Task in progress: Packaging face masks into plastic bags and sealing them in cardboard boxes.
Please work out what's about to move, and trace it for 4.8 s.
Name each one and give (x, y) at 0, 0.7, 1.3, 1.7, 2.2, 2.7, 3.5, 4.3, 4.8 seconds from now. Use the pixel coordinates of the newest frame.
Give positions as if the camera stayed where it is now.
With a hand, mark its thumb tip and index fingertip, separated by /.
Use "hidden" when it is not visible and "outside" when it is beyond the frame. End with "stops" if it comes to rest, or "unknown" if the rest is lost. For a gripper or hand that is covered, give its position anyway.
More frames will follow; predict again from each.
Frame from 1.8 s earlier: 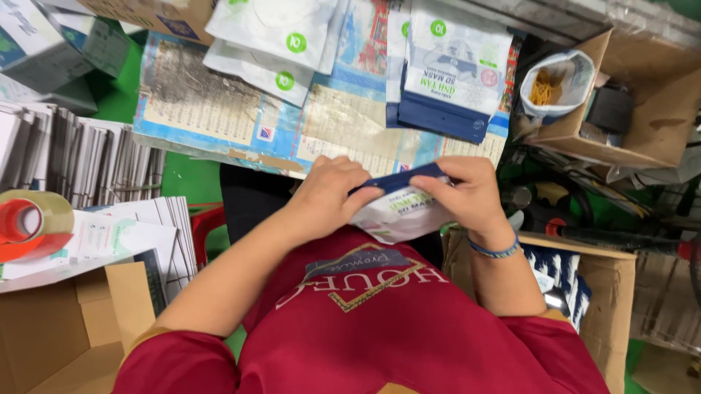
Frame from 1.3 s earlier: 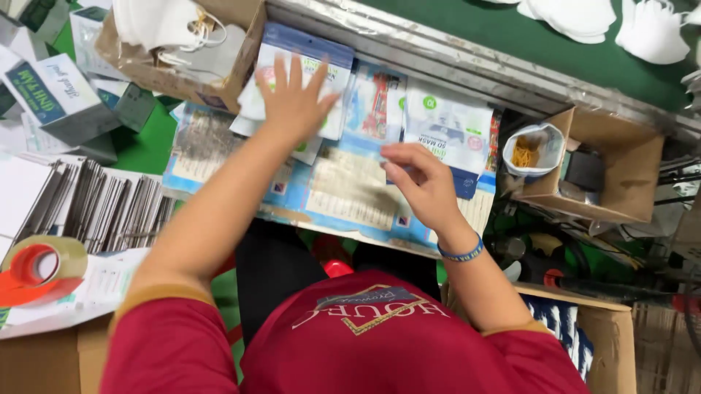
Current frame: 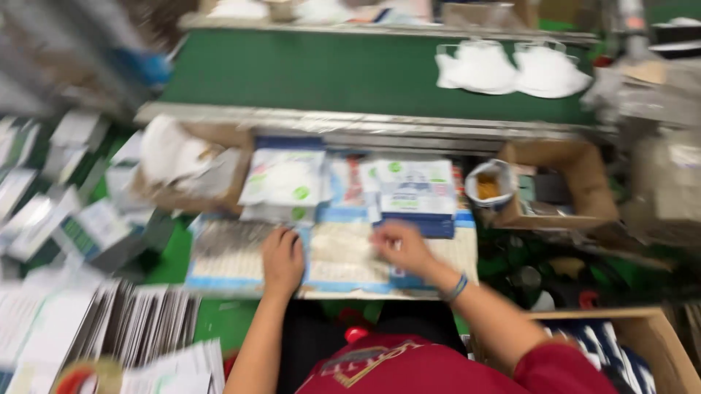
white and blue mask pouch: (417, 195) (417, 195) (417, 195) (417, 195) (417, 195) (423, 205) (419, 214) (439, 232) (397, 233)
stack of white face masks: (476, 68) (369, 58) (375, 85) (352, 257) (364, 250) (391, 279) (421, 302) (380, 269) (372, 270)
left hand: (300, 241)/(296, 233) (347, 158)/(338, 146) (371, 120)/(339, 81) (339, 267)/(332, 232) (352, 276)/(348, 247) (379, 282)/(378, 264) (427, 303)/(425, 288) (383, 255)/(383, 244) (376, 263)/(383, 250)
right hand: (382, 237)/(381, 235) (374, 102)/(389, 85) (397, 102)/(392, 93) (366, 269)/(353, 235) (369, 288)/(363, 257) (433, 238)/(426, 225) (429, 246)/(428, 240) (413, 242)/(408, 230) (400, 277)/(392, 250)

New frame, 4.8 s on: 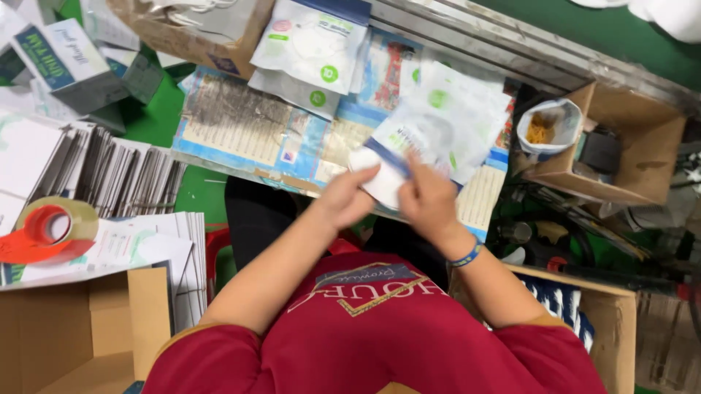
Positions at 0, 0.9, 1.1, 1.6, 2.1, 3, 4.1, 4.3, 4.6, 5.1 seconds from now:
white and blue mask pouch: (414, 142) (420, 243) (411, 228) (348, 55) (319, 25) hidden hidden hidden hidden hidden
stack of filled mask pouches: (305, 66) (305, 66) (305, 66) (314, 50) (321, 37) (329, 107) (53, 340) (86, 326) (58, 327) (92, 341)
left hand: (377, 170)/(389, 157) (397, 226)/(393, 224) (394, 205)/(392, 177) (329, 8)/outside (302, 28)/(290, 1) (313, 154)/(267, 81) (37, 352)/(44, 318) (71, 326)/(45, 313) (104, 305)/(61, 300) (185, 188)/(172, 173)
right hand: (400, 191)/(401, 160) (411, 223)/(406, 213) (415, 195)/(419, 195) (395, 13)/(398, 38) (334, 11)/(332, 21) (341, 161)/(342, 123) (261, 320)/(234, 292) (283, 310)/(259, 283) (286, 302)/(264, 277) (334, 291)/(322, 258)

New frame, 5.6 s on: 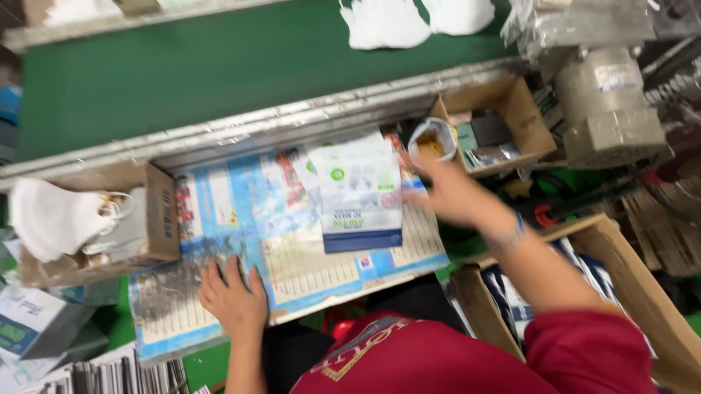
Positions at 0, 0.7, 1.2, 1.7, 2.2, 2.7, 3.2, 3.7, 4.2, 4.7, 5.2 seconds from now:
stack of white face masks: (386, 22) (277, 55) (275, 67) (285, 251) (313, 269) (340, 268) (392, 290) (376, 266) (330, 263) (332, 279) hidden
white and blue mask pouch: (360, 195) (360, 195) (360, 195) (360, 195) (360, 195) (360, 195) (378, 186) (376, 182) (377, 211) (365, 237) (357, 248)
left hand: (255, 268)/(233, 255) (265, 109)/(237, 100) (278, 84)/(231, 48) (291, 263)/(234, 217) (310, 274)/(293, 250) (332, 299)/(324, 269) (388, 285)/(381, 257) (360, 265)/(368, 248) (334, 242)/(331, 235) (331, 257)/(327, 250) (365, 275)/(367, 269)
right hand: (404, 191)/(401, 161) (293, 85)/(305, 61) (306, 65)/(306, 51) (307, 262)/(296, 233) (321, 265)/(306, 242) (351, 284)/(339, 268) (392, 233)/(394, 228) (379, 214)/(365, 214) (342, 262)/(330, 236) (331, 272)/(318, 251) (352, 295)/(335, 281)

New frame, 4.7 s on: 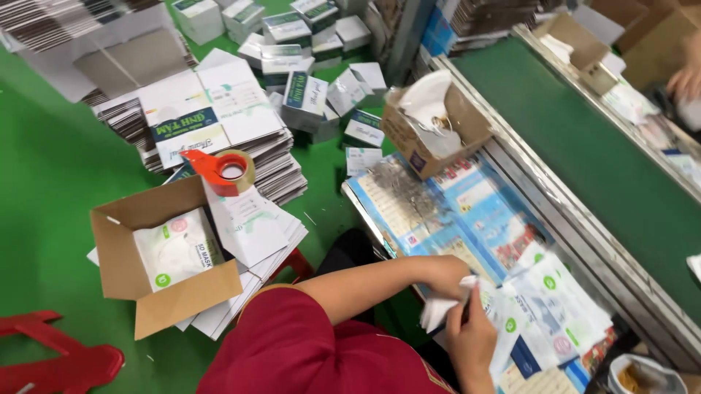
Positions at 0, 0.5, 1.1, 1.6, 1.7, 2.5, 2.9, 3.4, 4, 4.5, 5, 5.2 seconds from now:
white and blue mask pouch: (495, 323) (466, 318) (466, 346) (467, 348) (469, 350) (449, 212) (452, 221) (461, 217) (474, 211) (492, 201) stops
stack of white face masks: hidden hidden outside outside outside outside outside outside (553, 300) (530, 307) (486, 313) (504, 303)
left hand: (458, 297)/(458, 290) (445, 337)/(449, 337) (476, 334)/(489, 310) (471, 332)/(473, 324) (471, 333)/(471, 325) (472, 258)/(492, 238) (577, 188)/(580, 161) (625, 212)/(633, 180) (471, 252)/(489, 222) (463, 305)/(500, 261) (449, 301)/(466, 278) (466, 303)/(476, 284)
right hand: (461, 304)/(473, 284) (444, 332)/(449, 310) (490, 342)/(494, 327) (508, 357)/(511, 350) (505, 359)/(506, 355) (635, 235)/(673, 235) (606, 212)/(637, 215) (620, 219)/(648, 229) (506, 325)/(517, 312) (486, 323)/(502, 305) (449, 313)/(461, 303) (457, 315)/(460, 304)

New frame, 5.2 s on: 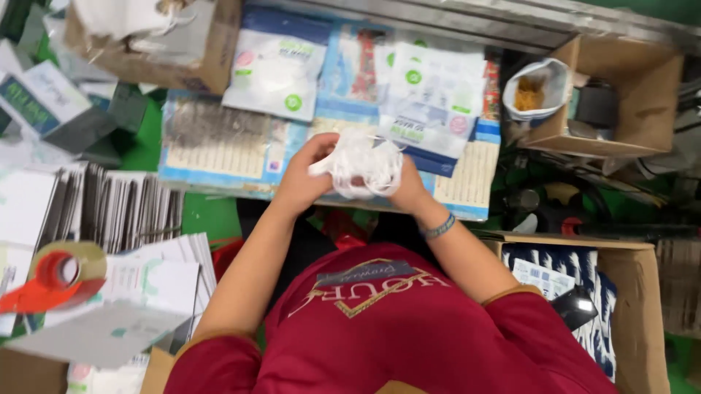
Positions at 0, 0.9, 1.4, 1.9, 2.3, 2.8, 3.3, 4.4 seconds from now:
stack of white face masks: (361, 166) (412, 220) (402, 190) (363, 165) (351, 173) hidden hidden hidden
white and blue mask pouch: (432, 107) (434, 103) (435, 102) (427, 127) (425, 150) (377, 165) (392, 204) (342, 161)
left hand: (351, 176)/(351, 146) (406, 216)/(404, 197) (385, 183)/(404, 163) (362, 146)/(359, 142) (366, 145)/(365, 141) (358, 163)/(374, 164) (377, 220)/(396, 204) (307, 115)/(308, 108)
right hand: (363, 184)/(359, 171) (424, 151)/(421, 135) (430, 147)/(414, 143) (380, 156)/(382, 120) (368, 173)/(371, 136) (348, 208)/(331, 174) (393, 215)/(388, 194) (477, 153)/(468, 133)

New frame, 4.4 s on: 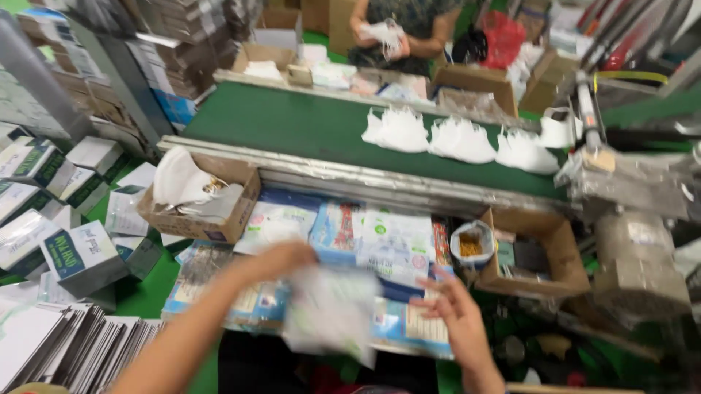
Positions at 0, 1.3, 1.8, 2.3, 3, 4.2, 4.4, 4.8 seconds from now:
white and blue mask pouch: (332, 310) (291, 226) stops
stack of white face masks: (395, 129) (395, 129) (395, 129) (395, 129) (356, 136) (328, 324) (334, 307) (347, 355)
right hand: (436, 299)/(428, 283) (411, 387)/(414, 388) (394, 156)/(423, 143) (382, 152)/(405, 140) (366, 165)/(372, 150) (328, 321)/(329, 303) (331, 319)/(328, 305) (382, 313)/(377, 300)

